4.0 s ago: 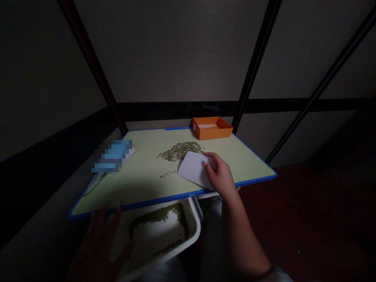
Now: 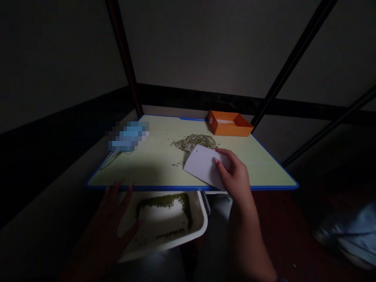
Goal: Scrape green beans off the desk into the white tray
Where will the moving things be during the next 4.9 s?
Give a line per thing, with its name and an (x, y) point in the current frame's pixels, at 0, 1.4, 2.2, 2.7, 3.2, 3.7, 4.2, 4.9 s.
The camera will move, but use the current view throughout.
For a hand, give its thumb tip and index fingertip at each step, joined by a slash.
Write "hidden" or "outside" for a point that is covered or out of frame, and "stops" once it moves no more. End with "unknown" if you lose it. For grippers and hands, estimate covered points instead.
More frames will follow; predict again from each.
white plastic scraper: (205, 166) (195, 165) stops
right hand: (216, 160)/(214, 151) (207, 159)/(205, 151) (206, 158)/(205, 149) stops

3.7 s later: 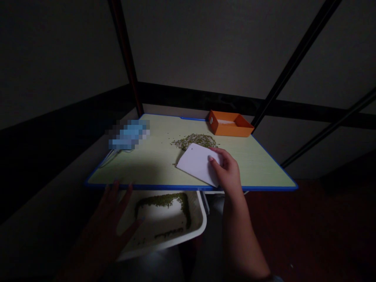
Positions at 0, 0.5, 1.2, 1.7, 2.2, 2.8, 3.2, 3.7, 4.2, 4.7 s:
white plastic scraper: (199, 164) (198, 163) (197, 162) (205, 160) (203, 162) (207, 162) (203, 162) stops
right hand: (210, 158)/(209, 150) (209, 157)/(208, 149) (209, 157)/(208, 148) (218, 154)/(218, 147) (214, 156)/(213, 149) (217, 156)/(217, 149) (213, 156)/(213, 149) stops

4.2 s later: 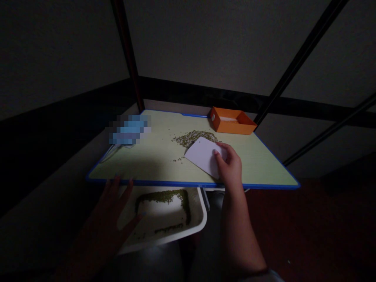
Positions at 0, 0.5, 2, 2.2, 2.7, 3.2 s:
white plastic scraper: (204, 156) (204, 158) (196, 160) (196, 161) (191, 168) (194, 164)
right hand: (215, 152)/(215, 144) (214, 153)/(214, 145) (207, 155)/(206, 147) (207, 155)/(206, 147) (203, 162)/(200, 152) (205, 158)/(203, 149)

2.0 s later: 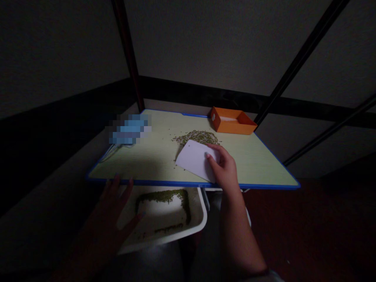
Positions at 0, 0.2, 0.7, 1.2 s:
white plastic scraper: (197, 160) (196, 161) (191, 168) (194, 164)
right hand: (207, 155)/(206, 147) (207, 155)/(206, 147) (204, 162)/(201, 152) (206, 158)/(203, 149)

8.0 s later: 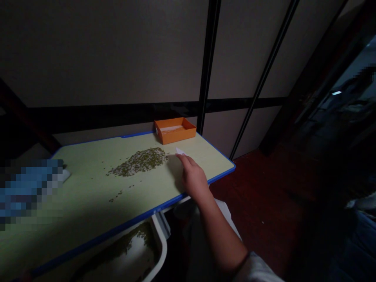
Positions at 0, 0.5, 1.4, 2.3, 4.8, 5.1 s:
white plastic scraper: (180, 153) (181, 158) (151, 181) (92, 244) (139, 190) (134, 196)
right hand: (186, 173)/(175, 155) (187, 161)/(183, 151) (158, 176)/(155, 171) (109, 233)/(92, 229) (147, 185)/(142, 180) (142, 193)/(133, 189)

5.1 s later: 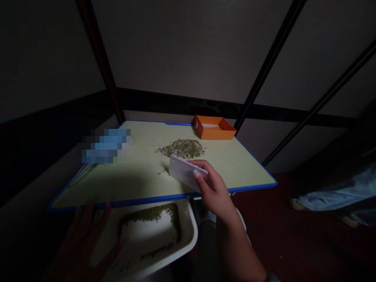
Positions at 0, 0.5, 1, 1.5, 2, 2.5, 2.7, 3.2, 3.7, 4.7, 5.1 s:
white plastic scraper: (187, 172) (167, 190) (179, 173) (176, 173) (175, 170) (173, 175) (175, 172) (167, 174) stops
right hand: (194, 173)/(187, 166) (179, 191)/(168, 185) (189, 175)/(181, 168) (185, 173)/(178, 167) (183, 171)/(178, 165) (183, 174)/(176, 169) (184, 172)/(178, 167) (177, 174)/(169, 169) stops

